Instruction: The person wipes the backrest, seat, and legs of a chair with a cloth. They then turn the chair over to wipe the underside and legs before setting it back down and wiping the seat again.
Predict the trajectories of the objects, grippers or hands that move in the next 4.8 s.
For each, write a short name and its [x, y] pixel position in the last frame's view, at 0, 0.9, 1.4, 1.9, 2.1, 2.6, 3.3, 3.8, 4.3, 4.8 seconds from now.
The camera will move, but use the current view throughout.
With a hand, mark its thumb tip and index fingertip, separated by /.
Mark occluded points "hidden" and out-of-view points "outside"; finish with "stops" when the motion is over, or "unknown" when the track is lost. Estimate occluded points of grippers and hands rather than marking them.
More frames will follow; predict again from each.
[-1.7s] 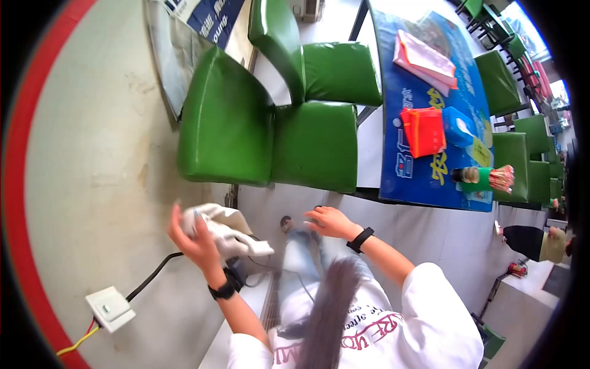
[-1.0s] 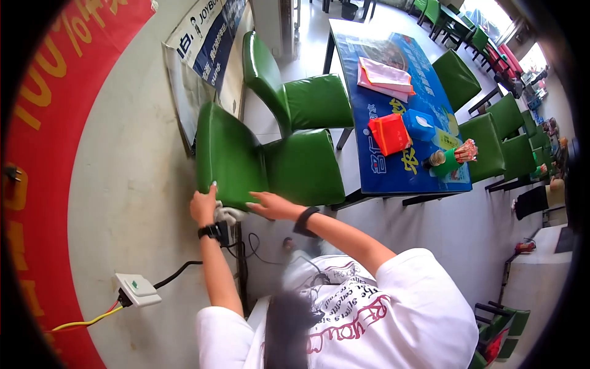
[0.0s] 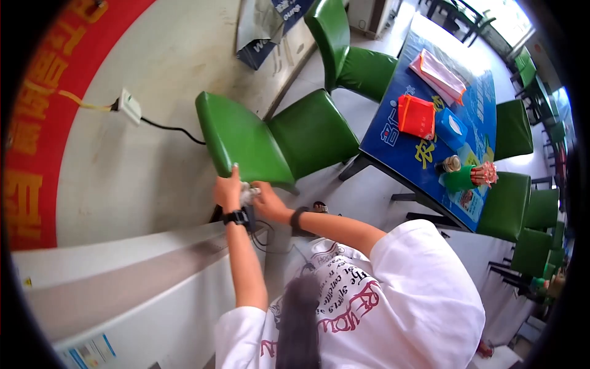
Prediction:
green padded chair: [272, 143] [296, 217] [340, 271] [337, 279] stops
beige cleaning cloth: [248, 194] [305, 311] [330, 331] [369, 360] [361, 352] [357, 356] [346, 310] [362, 297] [346, 267] [384, 270]
left hand: [237, 167]/[228, 181] [292, 302]/[286, 294] [315, 335]/[311, 326] outside/[382, 365] [342, 365]/[349, 358] [309, 359]/[315, 354] [325, 321]/[320, 317] [368, 301]/[363, 299] [342, 261]/[341, 262] [375, 268]/[378, 271]
right hand: [255, 196]/[254, 184] [300, 246]/[286, 230] [374, 285]/[356, 286] [371, 341]/[362, 337] [377, 331]/[374, 329] [377, 337]/[381, 333] [343, 318]/[338, 316] [378, 294]/[375, 299] [359, 265]/[359, 266] [385, 273]/[388, 276]

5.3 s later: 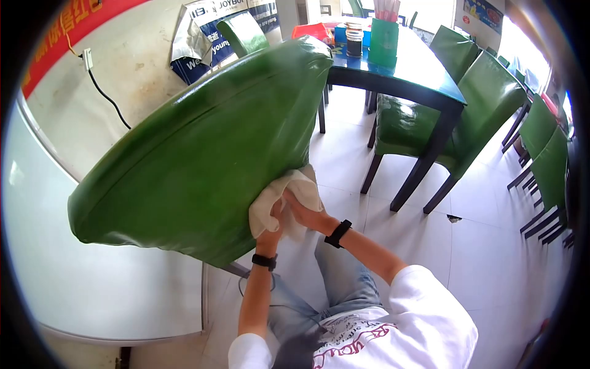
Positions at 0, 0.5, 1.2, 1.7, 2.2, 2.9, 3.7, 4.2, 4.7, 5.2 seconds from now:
beige cleaning cloth: [286, 196] [286, 138] [278, 141] [288, 201] [245, 149] [260, 223] [229, 232] [251, 242] [296, 192] [304, 101]
left hand: [282, 208]/[276, 189] [279, 157]/[260, 134] [274, 163]/[235, 142] [279, 210]/[269, 197] [232, 174]/[202, 155] [250, 237]/[240, 229] [226, 236]/[205, 238] [250, 241]/[230, 246] [295, 207]/[271, 200] [304, 79]/[274, 40]
right hand: [286, 195]/[281, 186] [282, 154]/[274, 128] [281, 158]/[276, 148] [290, 206]/[287, 192] [250, 169]/[238, 147] [268, 221]/[260, 204] [242, 215]/[231, 212] [261, 237]/[251, 231] [302, 196]/[298, 178] [328, 54]/[314, 23]

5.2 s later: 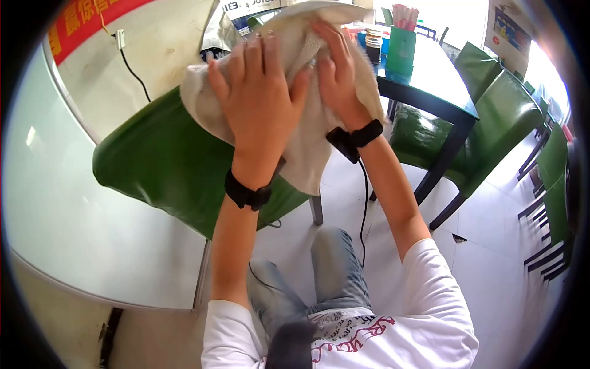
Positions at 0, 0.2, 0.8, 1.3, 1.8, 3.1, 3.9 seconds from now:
green padded chair: [184, 161] [184, 161] [183, 192] [252, 205] [267, 135] [261, 215] [261, 215]
beige cleaning cloth: [300, 92] [284, 107] [209, 127] [172, 155] [171, 140] [276, 186] [295, 241]
left hand: [300, 73]/[275, 39] [277, 89]/[253, 56] [103, 134]/[110, 124] [83, 153]/[93, 135] [87, 150]/[92, 140] [264, 216]/[263, 206] [280, 260]/[279, 251]
right hand: [325, 53]/[315, 26] [330, 38]/[310, 33] [247, 63]/[250, 52] [179, 115]/[193, 87] [169, 129]/[188, 88] [274, 184]/[277, 176] [295, 244]/[296, 231]

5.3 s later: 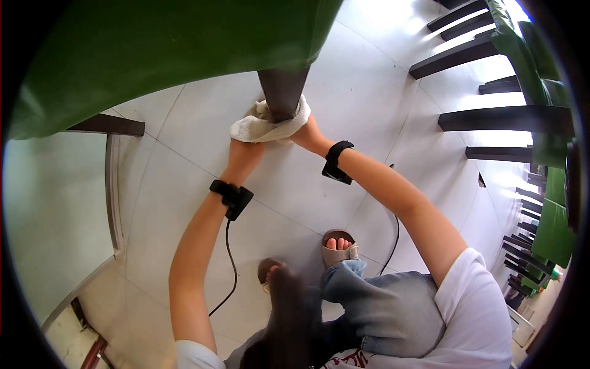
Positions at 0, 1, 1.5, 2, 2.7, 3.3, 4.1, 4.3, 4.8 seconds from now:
beige cleaning cloth: [269, 125] [274, 84] [283, 122] [293, 121] [289, 102] [290, 124] [288, 154] [286, 157] [251, 112]
left hand: [265, 131]/[268, 121] [263, 128]/[260, 103] [275, 139]/[274, 122] [280, 134]/[275, 115] [275, 113]/[279, 104] [282, 137]/[277, 123] [270, 194]/[281, 170] [252, 204]/[260, 184] [275, 157]/[257, 115]
right hand: [268, 130]/[277, 103] [249, 90]/[263, 46] [270, 125]/[275, 107] [284, 123]/[281, 110] [259, 114]/[251, 98] [278, 131]/[279, 115] [256, 178]/[249, 140] [267, 162]/[266, 116] [254, 121]/[257, 78]

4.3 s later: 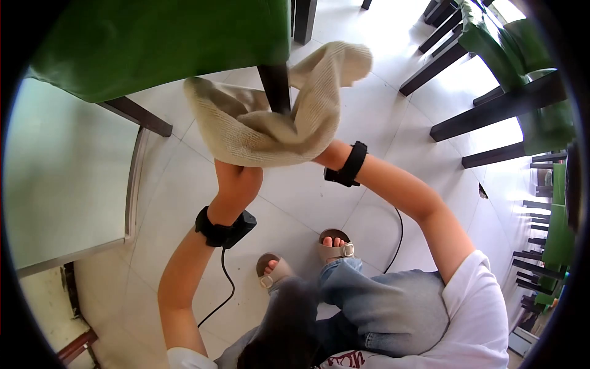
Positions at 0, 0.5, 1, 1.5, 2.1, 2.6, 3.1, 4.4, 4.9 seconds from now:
green padded chair: [171, 42] [171, 42] [171, 42] [171, 42] [171, 42] [171, 42] [171, 42] [193, 11] [196, 83]
beige cleaning cloth: [277, 125] [255, 94] [288, 109] [288, 86] [300, 123] [288, 102] [269, 68] [392, 95] [275, 169]
left hand: [250, 148]/[256, 133] [265, 110]/[256, 87] [286, 119]/[275, 94] [284, 110]/[284, 90] [291, 135]/[281, 115] [275, 116]/[270, 90] [99, 113]/[89, 94] [81, 77]/[93, 77] [168, 186]/[120, 153]
right hand: [265, 134]/[266, 103] [258, 106]/[263, 81] [280, 124]/[282, 104] [272, 69]/[270, 40] [283, 133]/[279, 112] [259, 112]/[264, 74] [242, 73]/[264, 14] [394, 86]/[404, 67] [262, 191]/[255, 158]

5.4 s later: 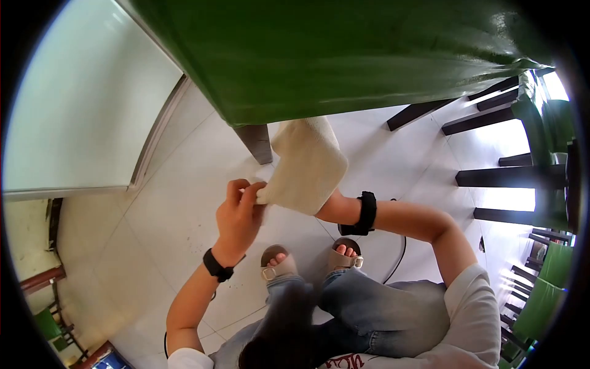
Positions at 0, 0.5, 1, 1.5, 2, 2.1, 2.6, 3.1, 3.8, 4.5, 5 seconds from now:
beige cleaning cloth: [304, 168] [252, 146] [269, 156] [248, 140] [267, 154] [268, 155] [270, 146] [262, 146] [274, 158] [280, 149] [268, 152]
left hand: [258, 200]/[261, 182] [246, 143]/[238, 111] [264, 154]/[264, 137] [174, 132]/[205, 83] [247, 158]/[253, 146] [253, 160]/[260, 153] [226, 141]/[247, 128] [222, 139]/[226, 121] [251, 149]/[261, 143] [221, 139]/[232, 126] [233, 141]/[230, 128]
right hand: [283, 202]/[276, 169] [238, 145]/[235, 124] [262, 165]/[257, 149] [240, 141]/[233, 121] [248, 154]/[247, 136] [254, 162]/[252, 147] [252, 162]/[256, 144] [249, 144]/[249, 123] [264, 158]/[265, 149] [249, 154]/[261, 139] [248, 133]/[236, 128]

